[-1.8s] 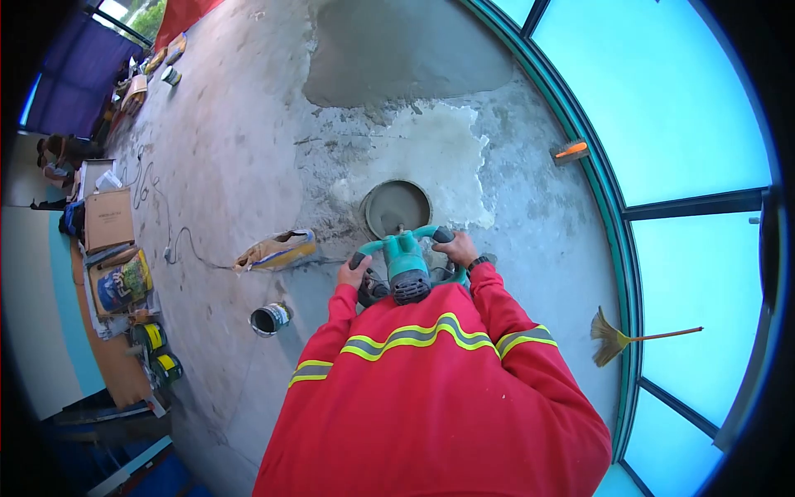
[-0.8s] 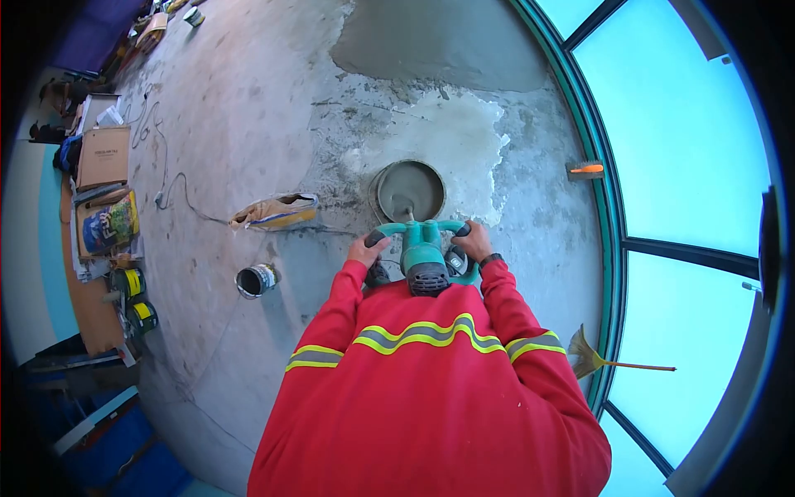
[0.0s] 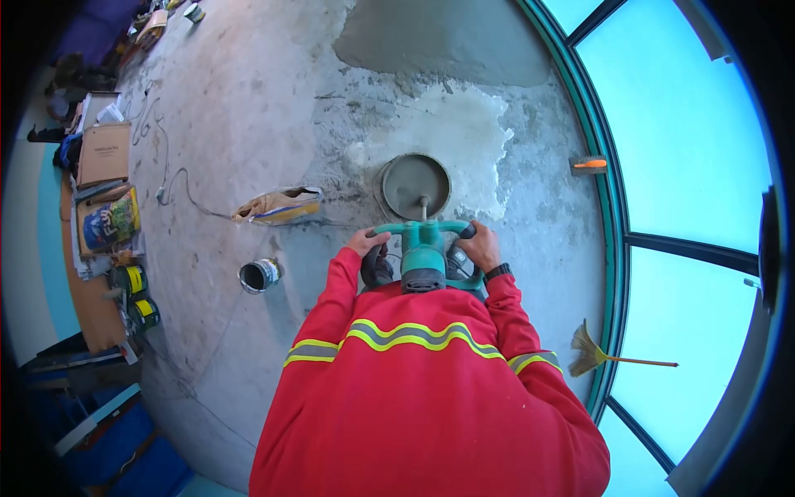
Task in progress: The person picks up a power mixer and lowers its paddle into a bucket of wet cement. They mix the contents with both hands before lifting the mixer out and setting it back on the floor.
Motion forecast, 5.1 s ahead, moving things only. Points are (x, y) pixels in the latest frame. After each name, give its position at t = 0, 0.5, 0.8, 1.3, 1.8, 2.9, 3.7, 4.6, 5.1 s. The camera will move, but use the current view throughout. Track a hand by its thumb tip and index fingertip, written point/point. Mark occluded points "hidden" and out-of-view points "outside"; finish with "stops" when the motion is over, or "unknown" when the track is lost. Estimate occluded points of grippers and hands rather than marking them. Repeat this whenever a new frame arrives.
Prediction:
green power mixer with paddle: (422, 252) (423, 252) (421, 256) (426, 251) (428, 238) (426, 235) stops
right hand: (462, 241)/(468, 230) (461, 239)/(467, 227) (458, 237)/(461, 225) (462, 235)/(466, 224) (463, 225)/(468, 218) (460, 221)/(464, 212) (455, 218)/(458, 208) stops

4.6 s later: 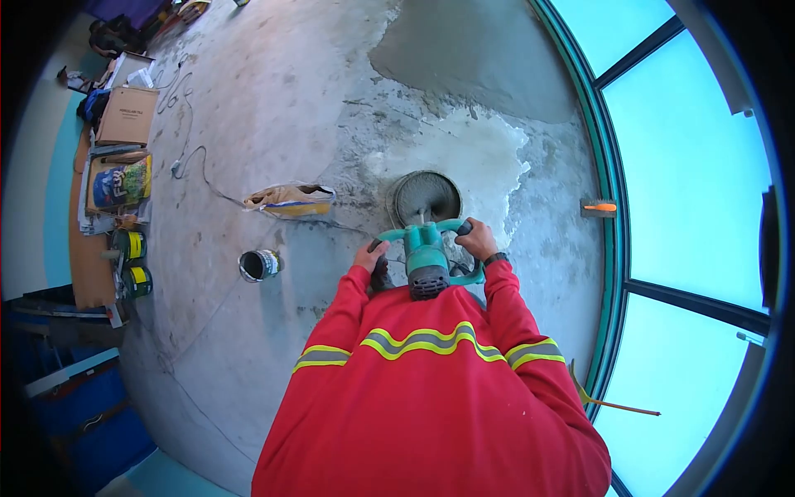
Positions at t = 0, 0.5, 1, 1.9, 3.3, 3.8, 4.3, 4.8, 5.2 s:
left hand: (386, 241)/(383, 248) (390, 236)/(386, 244) (389, 236)/(387, 242) (389, 238)/(385, 245) (396, 238)/(390, 247) (403, 243)/(396, 244) (401, 253)/(396, 249) (403, 250)/(395, 249) (406, 246)/(398, 244)
right hand: (459, 238)/(463, 228) (461, 237)/(466, 228) (461, 237)/(467, 230) (460, 238)/(467, 229) (464, 247)/(472, 239) (466, 253)/(472, 245) stops

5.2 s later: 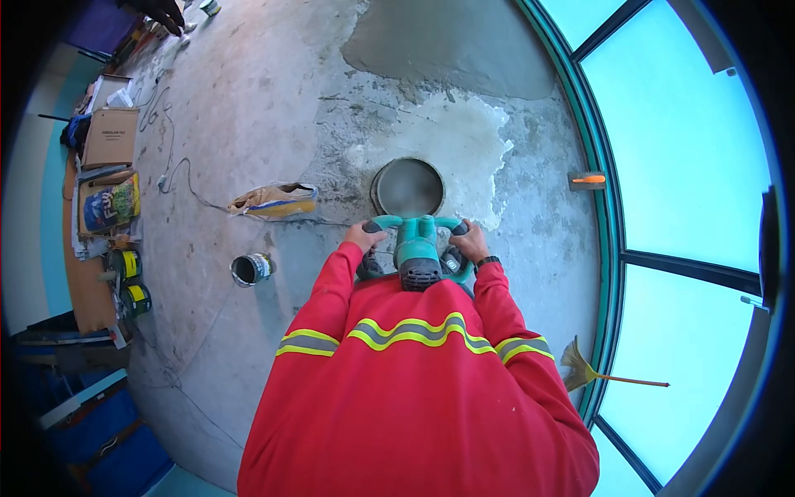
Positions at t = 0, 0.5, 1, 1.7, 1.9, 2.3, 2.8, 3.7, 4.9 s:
right hand: (451, 238)/(456, 224) (451, 236)/(456, 227) (449, 231)/(454, 223) (446, 229)/(451, 220) (446, 231)/(450, 221) (449, 232)/(453, 222) (451, 231)/(456, 225) (449, 230)/(454, 222) (442, 223)/(447, 214)

